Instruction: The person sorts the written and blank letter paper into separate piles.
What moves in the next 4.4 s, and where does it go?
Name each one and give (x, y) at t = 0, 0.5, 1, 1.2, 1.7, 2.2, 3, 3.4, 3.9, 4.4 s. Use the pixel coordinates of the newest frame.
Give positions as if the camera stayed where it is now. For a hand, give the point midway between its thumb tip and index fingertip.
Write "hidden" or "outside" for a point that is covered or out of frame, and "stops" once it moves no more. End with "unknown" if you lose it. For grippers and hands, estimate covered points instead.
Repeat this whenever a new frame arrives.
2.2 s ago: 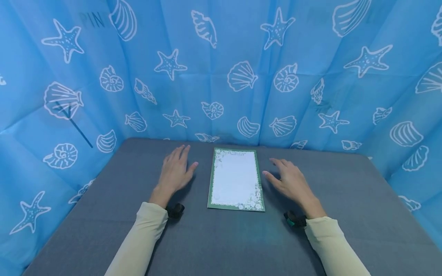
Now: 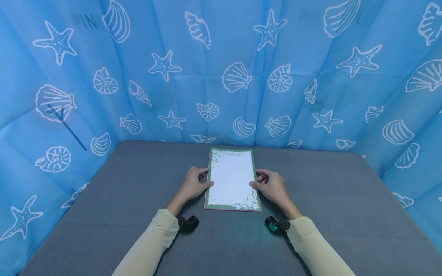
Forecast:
green-bordered letter paper: (232, 179) (232, 178) (233, 176) (233, 173) (221, 169) (182, 170) (170, 174) stops
left hand: (216, 176) (216, 175) (216, 175) (216, 174) (201, 164) (164, 163) (150, 168) (159, 163) (198, 166) (211, 175)
right hand: (258, 177) (259, 178) (260, 177) (261, 175) (249, 172) (209, 172) (196, 177) (205, 170) (240, 168) (259, 175)

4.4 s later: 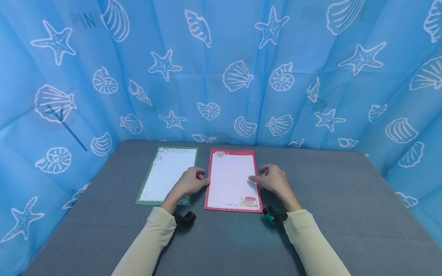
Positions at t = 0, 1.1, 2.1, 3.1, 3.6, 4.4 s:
blank red-bordered letter paper: (233, 179) (233, 178) (238, 172) (287, 173) (293, 180) (293, 181)
left hand: (212, 176) (217, 178) (221, 169) (267, 170) (271, 179) (257, 172)
right hand: (261, 175) (261, 181) (265, 173) (315, 177) (322, 183) (311, 178)

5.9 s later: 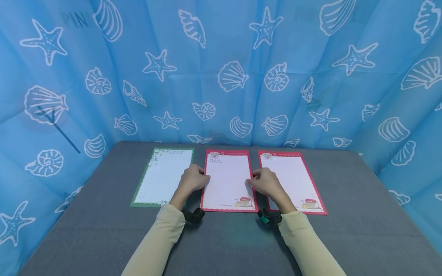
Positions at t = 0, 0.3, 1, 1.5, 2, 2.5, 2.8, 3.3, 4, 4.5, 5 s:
written red-bordered letter paper: (229, 179) (229, 179) (229, 179) (229, 179) (228, 179) (228, 180) (226, 180) (224, 172) (200, 167) (177, 170) (169, 175)
left hand: (212, 177) (212, 176) (210, 172) (211, 172) (211, 173) (209, 174) (209, 174) (205, 167) (180, 161) (157, 164) (149, 170)
right hand: (254, 178) (254, 178) (255, 176) (255, 175) (255, 176) (255, 178) (254, 179) (252, 173) (228, 169) (203, 171) (194, 177)

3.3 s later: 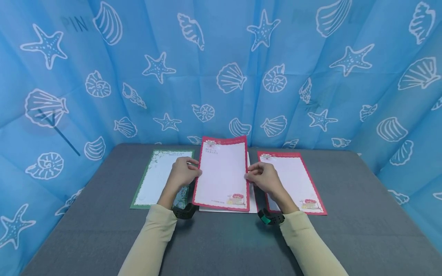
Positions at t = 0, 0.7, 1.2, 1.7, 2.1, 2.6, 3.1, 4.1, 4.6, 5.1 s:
written red-bordered letter paper: (223, 173) (199, 169) (177, 171) (169, 176) (167, 177) stops
left hand: (205, 168) (180, 163) (157, 166) (149, 172) (149, 177) (148, 174) (166, 165) (208, 170) (210, 179) (211, 177)
right hand: (251, 173) (227, 170) (203, 172) (194, 178) (191, 183) (191, 179) (212, 174) (256, 169) (255, 176) (254, 175)

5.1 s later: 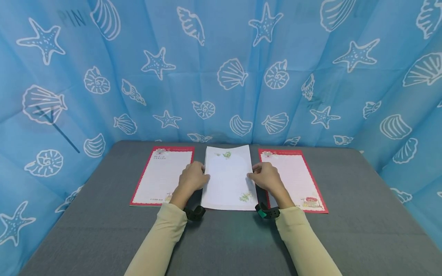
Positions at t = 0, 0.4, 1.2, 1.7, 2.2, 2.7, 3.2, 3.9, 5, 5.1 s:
white letter paper with leaf motifs: (229, 177) (232, 176) (263, 171) (280, 175) (285, 179) (288, 179) stops
left hand: (211, 175) (215, 169) (243, 166) (258, 172) (264, 180) (267, 179) (270, 174) (264, 173) (215, 167) (213, 170)
right hand: (255, 173) (257, 169) (290, 163) (307, 167) (315, 173) (315, 178) (316, 176) (314, 172) (276, 165) (271, 166)

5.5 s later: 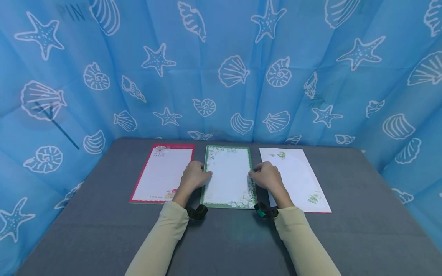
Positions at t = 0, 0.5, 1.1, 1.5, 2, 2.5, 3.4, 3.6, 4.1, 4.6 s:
green-bordered letter paper: (229, 176) (228, 176) (228, 176) (228, 176) (227, 176) (225, 176) (212, 169) (199, 167) (178, 171) (168, 172)
left hand: (213, 171) (212, 175) (212, 174) (212, 171) (210, 167) (208, 168) (193, 163) (183, 160) (162, 163) (152, 171)
right hand: (256, 171) (253, 174) (254, 172) (253, 172) (253, 169) (253, 170) (241, 165) (228, 163) (205, 164) (199, 172)

